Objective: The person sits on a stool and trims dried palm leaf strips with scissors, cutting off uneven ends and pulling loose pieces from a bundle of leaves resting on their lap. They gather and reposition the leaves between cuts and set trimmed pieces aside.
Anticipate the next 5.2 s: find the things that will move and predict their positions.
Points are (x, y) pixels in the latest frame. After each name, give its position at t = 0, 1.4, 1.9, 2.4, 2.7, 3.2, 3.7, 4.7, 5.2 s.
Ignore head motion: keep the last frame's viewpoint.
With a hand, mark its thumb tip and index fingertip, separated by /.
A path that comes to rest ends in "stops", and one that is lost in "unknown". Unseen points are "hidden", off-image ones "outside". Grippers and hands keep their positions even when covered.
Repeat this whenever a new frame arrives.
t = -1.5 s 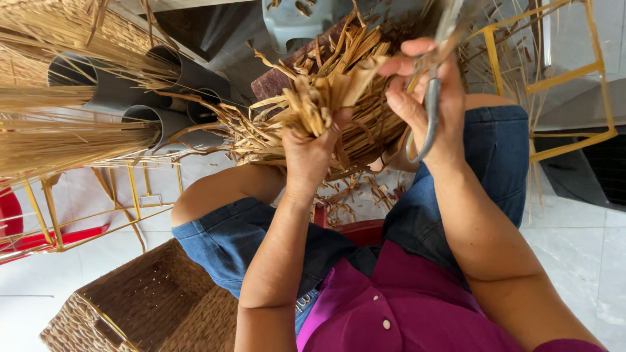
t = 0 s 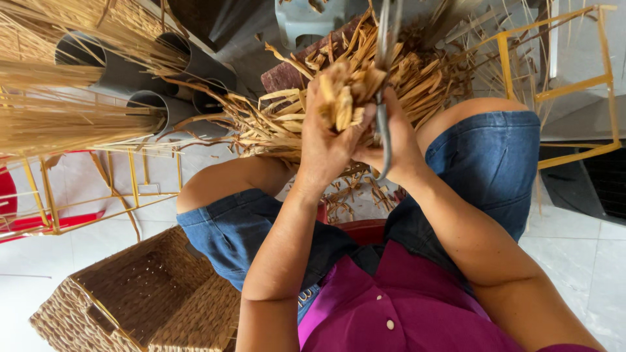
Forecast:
metal scissors with grey and yellow handles: (382, 83) (561, 101) (603, 106) (616, 112) outside outside (611, 239) (614, 185) (406, 192)
long bunch of dried leaf strips: (344, 98) (413, 69) (431, 70) (477, 47) (489, 55) (488, 51) (455, 141) (265, 154) (321, 167)
left hand: (373, 111)/(349, 71) (325, 93)/(334, 98) (254, 122)/(257, 106) (288, 148)/(305, 158) (313, 155)/(289, 126) (258, 185)/(270, 178) (345, 92)/(377, 64) (254, 155)/(300, 121) (336, 179)/(332, 194)
right hand: (345, 146)/(364, 90) (572, 50)/(561, 25) outside/(625, 53) outside outside outside outside (598, 177)/(612, 144) (396, 232)/(405, 179)

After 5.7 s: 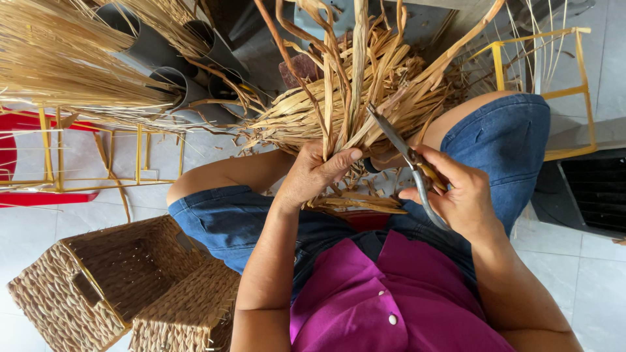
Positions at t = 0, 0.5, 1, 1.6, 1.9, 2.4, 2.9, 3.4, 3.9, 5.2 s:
metal scissors with grey and yellow handles: (414, 161) (424, 153) (408, 157) (427, 131) (436, 135) (406, 156) (495, 143) (467, 147) (403, 177) (401, 175)
long bunch of dried leaf strips: (340, 137) (343, 138) (347, 142) (348, 145) (349, 145) (347, 151) (311, 154) (307, 157) (319, 155) (318, 163)
left hand: (356, 153)/(346, 170) (358, 154)/(346, 168) (361, 157)/(356, 165) (357, 160)/(357, 150) (356, 161)/(357, 149) (356, 167)/(356, 158) (321, 164)/(316, 171) (315, 169)/(314, 171) (331, 172)/(325, 179) (325, 183)/(321, 187)
right hand: (403, 193)/(418, 147) (410, 192)/(430, 142) (401, 190)/(414, 146) (413, 170)/(435, 118) (421, 166)/(438, 126) (397, 192)/(409, 147) (465, 166)/(474, 135) (439, 173)/(448, 148) (395, 211)/(398, 175) (387, 197)/(396, 167)

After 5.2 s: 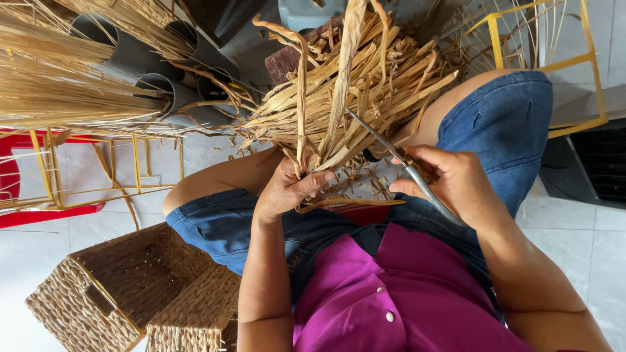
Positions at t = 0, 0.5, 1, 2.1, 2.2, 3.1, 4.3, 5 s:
metal scissors with grey and yellow handles: (407, 162) (441, 135) (473, 108) (416, 162) (430, 155) (359, 161) (338, 155) (328, 128)
long bunch of dried leaf strips: (318, 156) (311, 163) (289, 162) (274, 166) (271, 166) (271, 167) (266, 176) (261, 186)
left hand: (328, 177)/(324, 181) (320, 181)/(308, 188) (299, 177)/(302, 168) (267, 176)/(288, 159) (263, 176)/(284, 164) (267, 181)/(297, 168) (255, 188)/(288, 172) (248, 205)/(276, 168)
right hand: (394, 187)/(401, 155) (428, 168)/(429, 131) (461, 134)/(448, 123) (412, 186)/(398, 170) (426, 177)/(411, 164) (350, 187)/(341, 160) (363, 160)/(323, 168) (347, 134)/(319, 144)

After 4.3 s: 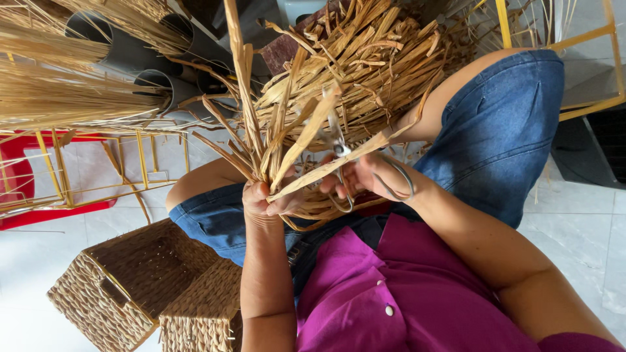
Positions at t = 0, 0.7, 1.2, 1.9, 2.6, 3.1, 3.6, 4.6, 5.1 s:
metal scissors with grey and yellow handles: (342, 152) (332, 123) (334, 66) (430, 35) (412, 90) (356, 156) (344, 106) outside outside
long bunch of dried leaf strips: (269, 174) (264, 185) (265, 181) (314, 146) (327, 130) (306, 98) outside hidden hidden
large pile of dried leaf strips: (352, 76) (352, 76) (352, 76) (352, 76) (352, 76) (352, 76) (352, 76) (352, 76) (327, 12)
left hand: (258, 187)/(291, 170) (251, 204)/(279, 166) (253, 200)/(283, 175) (320, 161)/(320, 165) (349, 143)/(342, 144) (338, 94)/(339, 113) outside/(229, 14) outside (330, 60)/(328, 60)
right hand: (367, 157)/(327, 165) (351, 129)/(323, 140) (340, 82)/(322, 88) (435, 61)/(407, 42) (405, 120)/(391, 88) (337, 190)/(334, 126) (329, 161)/(329, 102) outside outside

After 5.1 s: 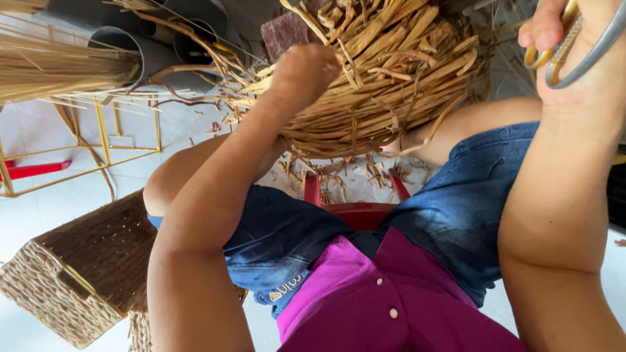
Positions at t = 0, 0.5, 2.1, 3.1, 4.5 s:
metal scissors with grey and yellow handles: (582, 39) (562, 44) (551, 36) outside (524, 34)
large pile of dried leaf strips: (362, 88) (381, 77) (349, 64) (356, 29) (356, 29)
small handful of pale leaf strips: hidden hidden hidden (450, 29) outside
left hand: (338, 68)/(336, 67) (360, 128)/(395, 91) (377, 130)/(381, 123) (434, 55)/(439, 40) (392, 17)/(403, 27)
right hand: outside/(567, 29) outside/(566, 38) outside/(570, 18) (458, 14)/outside (477, 59)/(479, 45)

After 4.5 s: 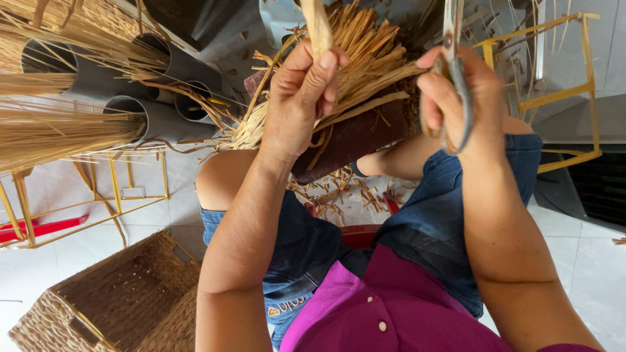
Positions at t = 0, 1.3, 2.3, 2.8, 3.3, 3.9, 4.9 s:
metal scissors with grey and yellow handles: (451, 59) (396, 91) (381, 90) (381, 95) (384, 90) (469, 84) (470, 76)
small handful of pale leaf strips: (319, 37) (343, 63) (343, 71) (337, 71) (343, 73) (327, 61) (336, 62)
left hand: (330, 59)/(344, 66) (369, 87)/(378, 69) (363, 83)/(364, 79) (359, 82)/(369, 81) (362, 85)/(369, 91) (351, 71)/(343, 69) (349, 78)/(347, 74)
right hand: (417, 84)/(418, 73) (359, 112)/(376, 85) (351, 113)/(379, 82) (351, 122)/(374, 86) (363, 113)/(375, 92) (443, 78)/(455, 57) (438, 79)/(447, 59)

